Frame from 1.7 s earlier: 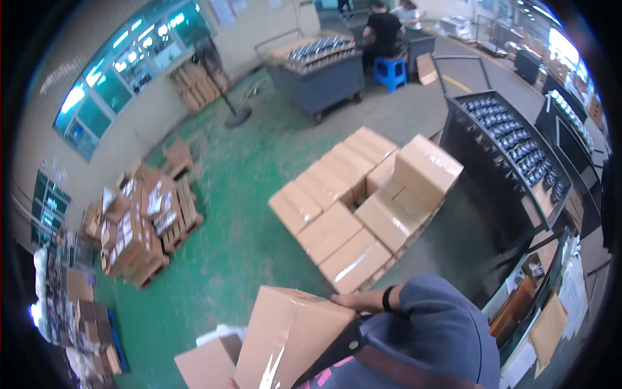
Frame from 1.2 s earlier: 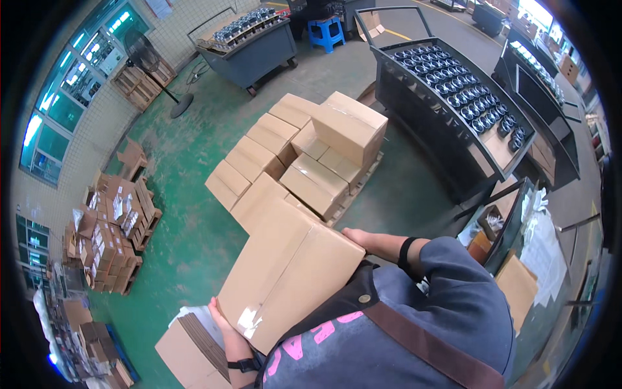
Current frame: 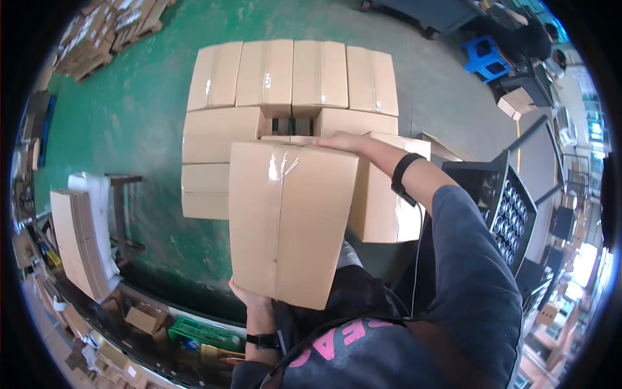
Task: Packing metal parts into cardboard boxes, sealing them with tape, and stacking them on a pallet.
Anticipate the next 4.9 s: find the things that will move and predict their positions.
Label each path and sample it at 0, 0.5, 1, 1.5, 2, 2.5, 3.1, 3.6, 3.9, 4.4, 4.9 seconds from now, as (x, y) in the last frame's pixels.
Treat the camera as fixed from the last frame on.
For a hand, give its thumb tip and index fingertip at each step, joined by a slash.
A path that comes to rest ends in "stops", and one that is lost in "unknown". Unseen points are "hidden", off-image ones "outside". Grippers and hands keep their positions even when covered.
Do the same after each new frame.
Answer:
sealed cardboard box: (290, 222) (327, 191) (320, 193) (318, 183) (330, 184) (327, 182) (322, 181) (318, 178) stops
left hand: (235, 272)/(246, 255) (285, 241)/(290, 226) (284, 229)/(291, 214) (291, 227)/(302, 215) (282, 232)/(297, 227) (365, 224)/(363, 184) (365, 226)/(360, 187) (319, 274)/(318, 260) (251, 347)/(252, 348) (166, 321)/(170, 321) (106, 292)/(109, 299)
right hand: (314, 140)/(318, 150) (332, 132)/(344, 141) (345, 127)/(353, 135) (348, 116)/(366, 132) (359, 116)/(364, 112) (379, 189)/(391, 168) unknown

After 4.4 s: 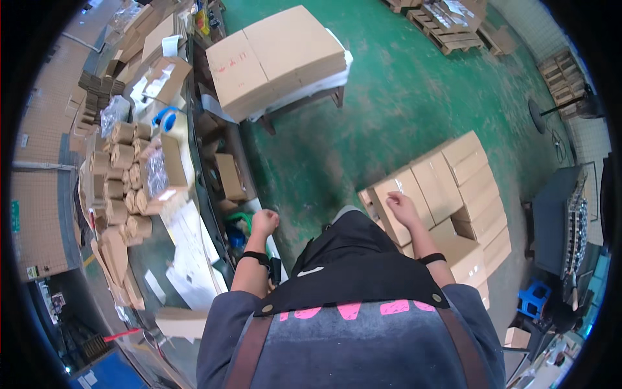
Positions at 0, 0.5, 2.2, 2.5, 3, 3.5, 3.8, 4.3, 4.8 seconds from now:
folding cardboard carton: (272, 53) (273, 48) (263, 8) outside (243, 2) (236, 1) (222, 3) (240, 28) (222, 56)
left hand: (275, 216)/(276, 220) (228, 113)/(215, 118) (196, 14)/(194, 11) (172, 12)/(175, 4) (252, 34)/(255, 16) (266, 37)/(283, 23) (226, 22)/(225, 16) (213, 25)/(199, 32) (203, 28)/(202, 34)
right hand: (388, 200)/(389, 195) (355, 61)/(368, 60) outside outside (264, 6)/outside outside outside outside (164, 89)/(173, 89)

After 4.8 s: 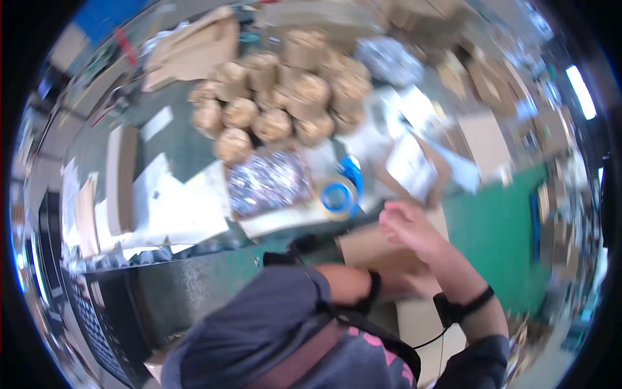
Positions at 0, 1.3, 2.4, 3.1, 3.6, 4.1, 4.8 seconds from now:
folding cardboard carton: (403, 282) (430, 331) (426, 332) (431, 334) (427, 332) (431, 318) (451, 293)
blue tape dispenser: (341, 192) (450, 363) (454, 331) (422, 378) (431, 371) outside (349, 175)
left hand: (448, 280)/(450, 255) (451, 330)/(445, 331) (470, 289)/(477, 276) (445, 303)/(462, 295) (451, 275)/(436, 273) (422, 263)/(408, 232) (330, 265)/(339, 259)
right hand: (383, 218)/(384, 217) (439, 375)/(456, 362) (457, 331)/(470, 309) (425, 377)/(422, 381) (422, 365)/(426, 367) outside (334, 184)/(348, 187)

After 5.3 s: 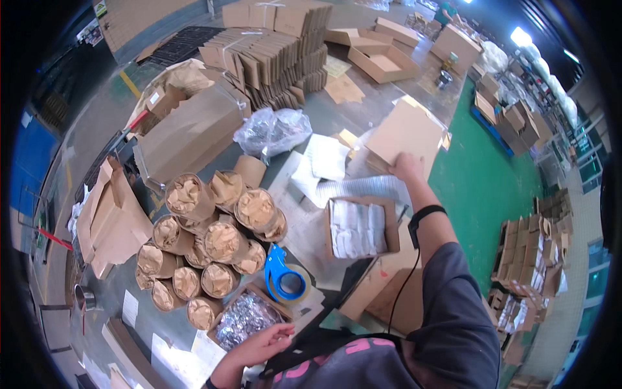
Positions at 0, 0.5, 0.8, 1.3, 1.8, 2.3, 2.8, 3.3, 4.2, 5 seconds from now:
folding cardboard carton: (403, 301) (403, 301) (428, 329) (451, 323) (435, 330) stops
flat cardboard liner sheet: (406, 136) (509, 290) (465, 353) (446, 315) (431, 321) (431, 321) (431, 321) (431, 321) hidden hidden
left hand: (292, 340)/(296, 325) (405, 359)/(426, 349) (409, 351)/(419, 348) (419, 320)/(438, 312) (331, 363)/(325, 349) (289, 335)/(279, 333) (283, 334)/(277, 333) (295, 352)/(297, 342) (532, 323)/(530, 331) (505, 246)/(505, 244)
right hand: (397, 167)/(406, 158) (540, 340)/(536, 329) (502, 374)/(504, 364) (470, 340)/(480, 326) (449, 388)/(447, 376) (326, 333)/(324, 328) (291, 342)/(288, 327) (362, 374)/(360, 371) outside (543, 251)/(542, 252)

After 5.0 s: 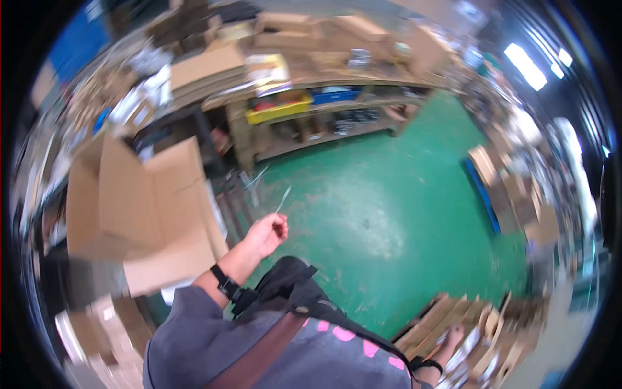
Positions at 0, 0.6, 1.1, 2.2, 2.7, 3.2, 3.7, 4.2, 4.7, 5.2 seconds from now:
utility knife: hidden (398, 118) (286, 6) (234, 4) outside (219, 14) (223, 37) (198, 55) (202, 21) (216, 16)
bundle of cardboard dividers: (186, 1) (186, 1) (186, 1) (186, 1) (190, 4) (197, 37) (185, 44) (188, 30) (178, 21) (178, 21)
left hand: (279, 223)/(281, 220) (235, 167)/(234, 166) (153, 88)/(150, 94) (199, 65)/(195, 82) (209, 63)/(199, 77) (177, 67)/(169, 68) (184, 64)/(180, 66) (189, 63)/(187, 67) (190, 65)/(189, 68) (186, 71)/(182, 74)
right hand: (451, 323)/(449, 325) (396, 107)/(396, 108) (292, 1)/outside (224, 7)/(225, 5) outside (235, 24)/(232, 23) (216, 38)/(221, 38) (199, 53)/(200, 55) (199, 20)/(198, 23) (192, 13)/(204, 12)

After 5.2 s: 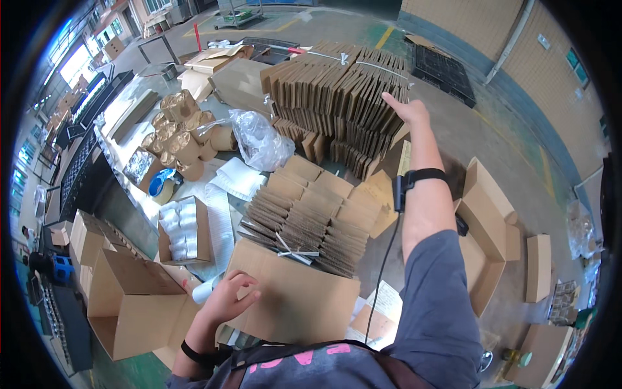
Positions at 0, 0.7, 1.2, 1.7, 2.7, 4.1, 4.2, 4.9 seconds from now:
utility knife: (403, 192) (443, 223) (380, 259) (317, 286) (319, 254) (344, 181) (348, 180) (303, 284)
bundle of cardboard dividers: (374, 88) (342, 199) (285, 295) (288, 289) (291, 296) (310, 194) (310, 193) (308, 207)
white plastic strap: (381, 68) (340, 187) (282, 282) (282, 282) (282, 282) (298, 271) (298, 271) (238, 338)
left hand: (260, 296)/(256, 288) (276, 240)/(227, 193) (283, 248)/(283, 221) (288, 242)/(289, 229) (263, 238)/(262, 222) (299, 289)/(290, 275) (296, 289)/(289, 277) (208, 363)/(207, 360)
right hand: (386, 100)/(410, 109) (418, 235)/(418, 215) (341, 277)/(344, 263) (317, 286)/(321, 288) (302, 271)/(319, 250) (325, 192)/(342, 168) (331, 188)/(348, 164) (303, 297)/(290, 270)

